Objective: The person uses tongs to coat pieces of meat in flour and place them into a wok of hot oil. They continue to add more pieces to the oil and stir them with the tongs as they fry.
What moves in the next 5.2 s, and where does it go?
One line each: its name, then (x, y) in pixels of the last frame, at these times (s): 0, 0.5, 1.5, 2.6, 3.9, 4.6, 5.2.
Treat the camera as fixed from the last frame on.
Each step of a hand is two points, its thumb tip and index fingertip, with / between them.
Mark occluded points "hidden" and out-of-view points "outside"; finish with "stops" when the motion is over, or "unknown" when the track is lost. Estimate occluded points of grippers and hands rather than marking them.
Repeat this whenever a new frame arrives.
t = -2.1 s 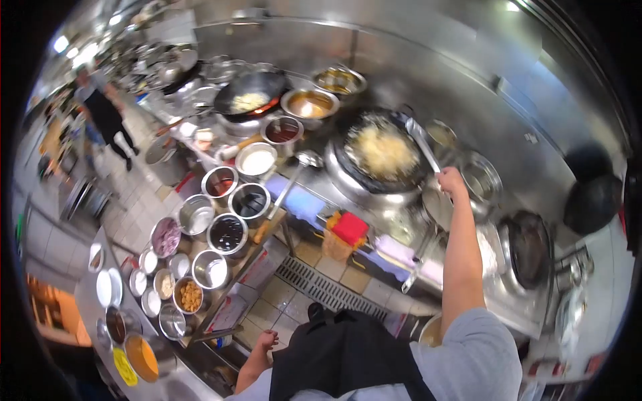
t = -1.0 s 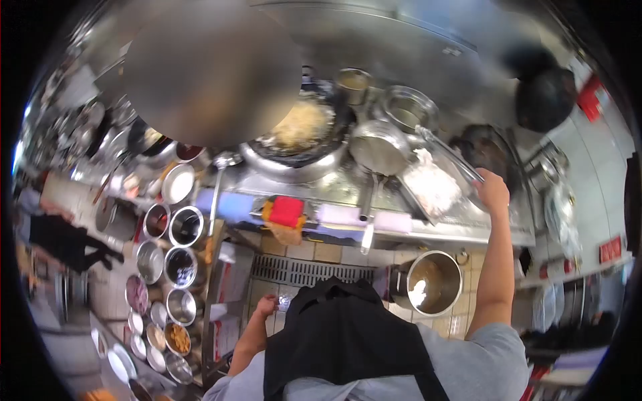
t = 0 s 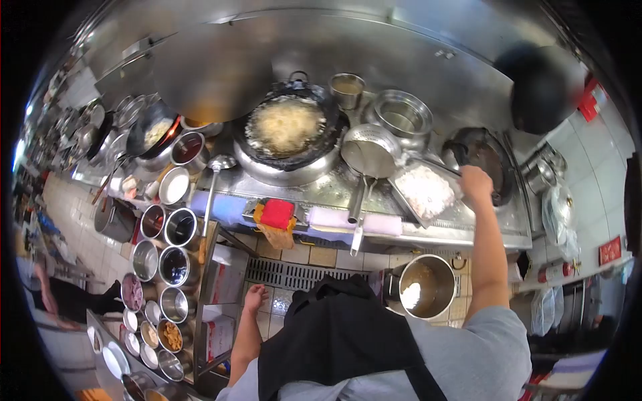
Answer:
metal tongs: (436, 163) (434, 145) (396, 113) (455, 205) (322, 141) (332, 138) (412, 135)
flour-coated meat piece: (401, 159) (400, 159) (353, 108) hidden hidden hidden hidden
left hand: (263, 286)/(264, 285) (264, 333)/(266, 334) (279, 318)/(278, 318) (256, 273)/(256, 279) (265, 299)/(265, 299) (270, 301)/(270, 301) (273, 319)/(276, 320)
right hand: (460, 179)/(463, 173) (459, 156)/(461, 147) (430, 123)/(427, 112) (477, 222)/(479, 211) (358, 156)/(358, 144) (360, 153)/(362, 144) (437, 164)/(441, 153)

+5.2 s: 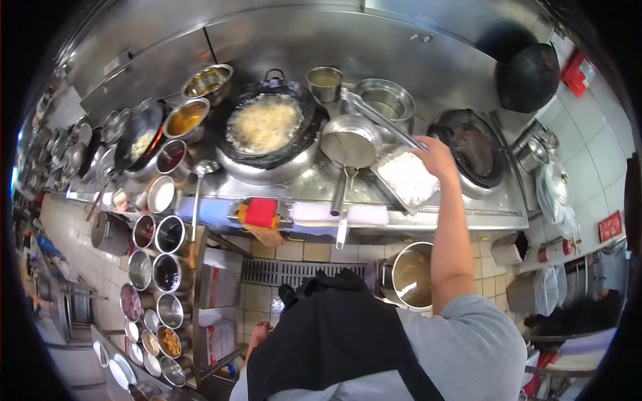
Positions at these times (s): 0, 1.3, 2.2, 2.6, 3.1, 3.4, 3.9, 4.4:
metal tongs: (385, 120) (264, 131) (425, 200) (435, 158) (275, 143) (355, 126) (433, 175) (439, 208)
flour-coated meat piece: hidden hidden hidden (399, 131) (241, 147) hidden hidden hidden
left hand: (268, 318)/(271, 318) (251, 313)/(252, 312) (284, 269)/(284, 269) (278, 305)/(279, 305) (267, 305)/(268, 304) (273, 321)/(274, 319) (283, 270)/(282, 270) (287, 319)/(286, 320)
right hand: (415, 147)/(419, 136) (285, 144)/(290, 135) (446, 210)/(451, 205) (462, 183)/(466, 173) (301, 151)/(304, 140) (388, 150)/(389, 137) (461, 175)/(457, 165) (459, 226)/(460, 215)

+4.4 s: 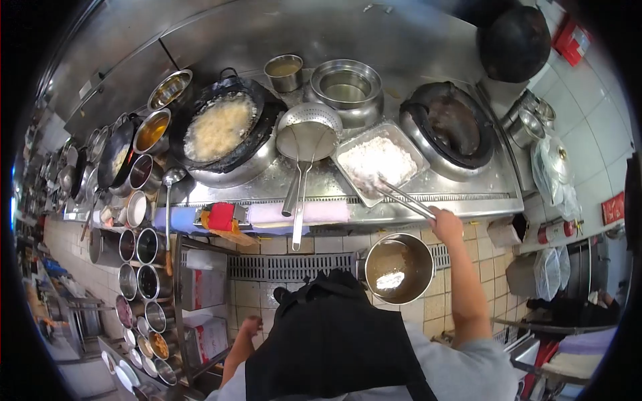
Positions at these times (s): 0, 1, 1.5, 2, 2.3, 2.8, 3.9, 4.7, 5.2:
metal tongs: (406, 198) (410, 168) (268, 125) (339, 115) (380, 161) (323, 88) hidden (233, 90) (412, 163)
left hand: (262, 318)/(263, 319) (260, 313)/(261, 312) (244, 294)/(245, 293) (228, 310)/(230, 309) (220, 287)/(221, 289) (221, 274)/(223, 274) (232, 279)/(234, 277) (218, 289)/(220, 288) (219, 284)/(221, 286)
right hand: (431, 218)/(432, 206) (433, 184)/(439, 173) (298, 137)/(305, 122) (361, 148)/(374, 136) (397, 179)/(409, 172) (348, 110)/(356, 98) (342, 105)/(343, 99) (250, 103)/(259, 94) (435, 177)/(447, 166)

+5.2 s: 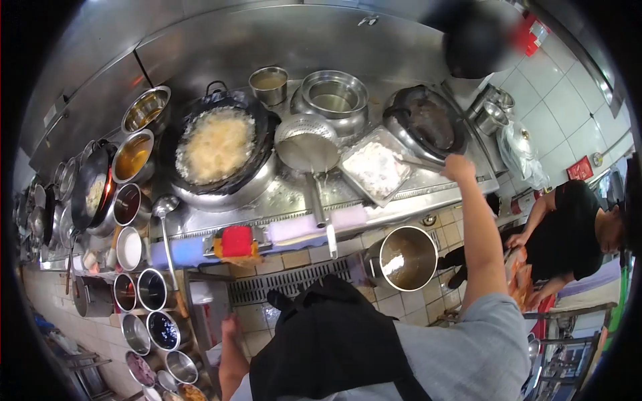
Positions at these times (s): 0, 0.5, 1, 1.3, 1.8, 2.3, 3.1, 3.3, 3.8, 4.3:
metal tongs: (421, 163) (423, 137) (423, 176) (402, 146) (390, 155) (315, 147) (361, 171) (396, 181) (423, 187) (425, 187)
left hand: (236, 314)/(238, 316) (265, 315)/(264, 315) (275, 332)/(274, 331) (241, 307)/(242, 306) (257, 327)/(257, 327) (262, 328)/(264, 328) (300, 286)/(301, 286) (352, 258)/(351, 254) (300, 307)/(296, 305) (295, 305)/(294, 303)
right hand: (443, 173)/(449, 162) (445, 158)/(449, 148) (438, 194)/(444, 187) (424, 169)/(431, 158) (405, 168)/(411, 162) (349, 165)/(349, 150) (369, 190)/(359, 205) (400, 202)/(390, 212) (434, 207)/(440, 194) (434, 214)/(439, 199)

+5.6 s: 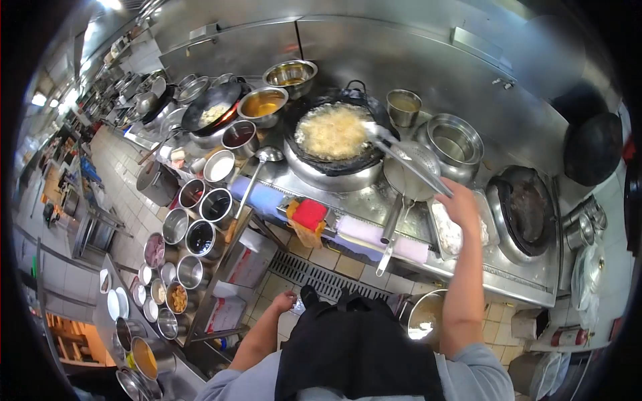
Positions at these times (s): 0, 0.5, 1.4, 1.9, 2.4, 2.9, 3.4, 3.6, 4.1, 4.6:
metal tongs: (411, 165) (382, 148) (484, 224) (464, 214) (459, 242) (498, 264) (511, 245) (500, 242) (496, 262) (474, 256)
left hand: (297, 296)/(295, 294) (290, 319)/(290, 318) (323, 291)/(323, 289) (302, 330)/(303, 329) (349, 298)/(347, 295) (435, 224)/(431, 217) (436, 215)/(429, 213) (438, 211)/(434, 207) stops
right hand: (440, 194)/(443, 176) (400, 179)/(405, 166) (507, 232)/(508, 217) (486, 207)/(483, 195) (463, 270)/(472, 261) (500, 289)/(509, 283) (531, 253)/(532, 243) (521, 239)/(522, 238) (512, 269)/(513, 274) (484, 266)/(481, 276)

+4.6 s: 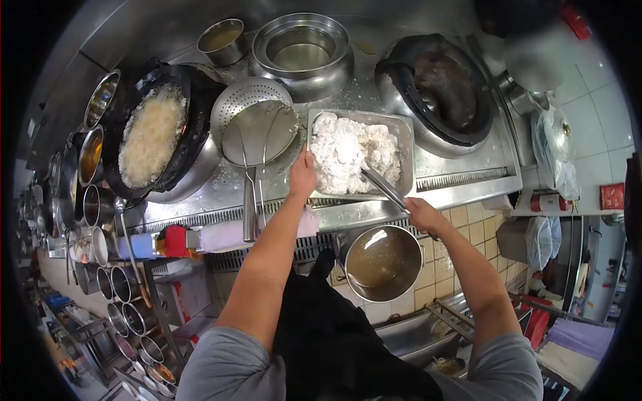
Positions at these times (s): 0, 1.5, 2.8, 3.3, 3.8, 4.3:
metal tongs: (386, 188) (401, 218) (165, 145) (315, 117) (365, 179) (394, 188)
left hand: (310, 151)/(306, 143) (236, 292)/(236, 292) (220, 319)/(221, 314) (233, 316)/(235, 313) (230, 274)/(232, 271) (238, 320)/(236, 315)
right hand: (405, 199)/(407, 210) (407, 254)/(422, 239) (197, 157)/(199, 136) (364, 171)/(375, 146) (388, 208)/(400, 196) (431, 238)/(440, 216)

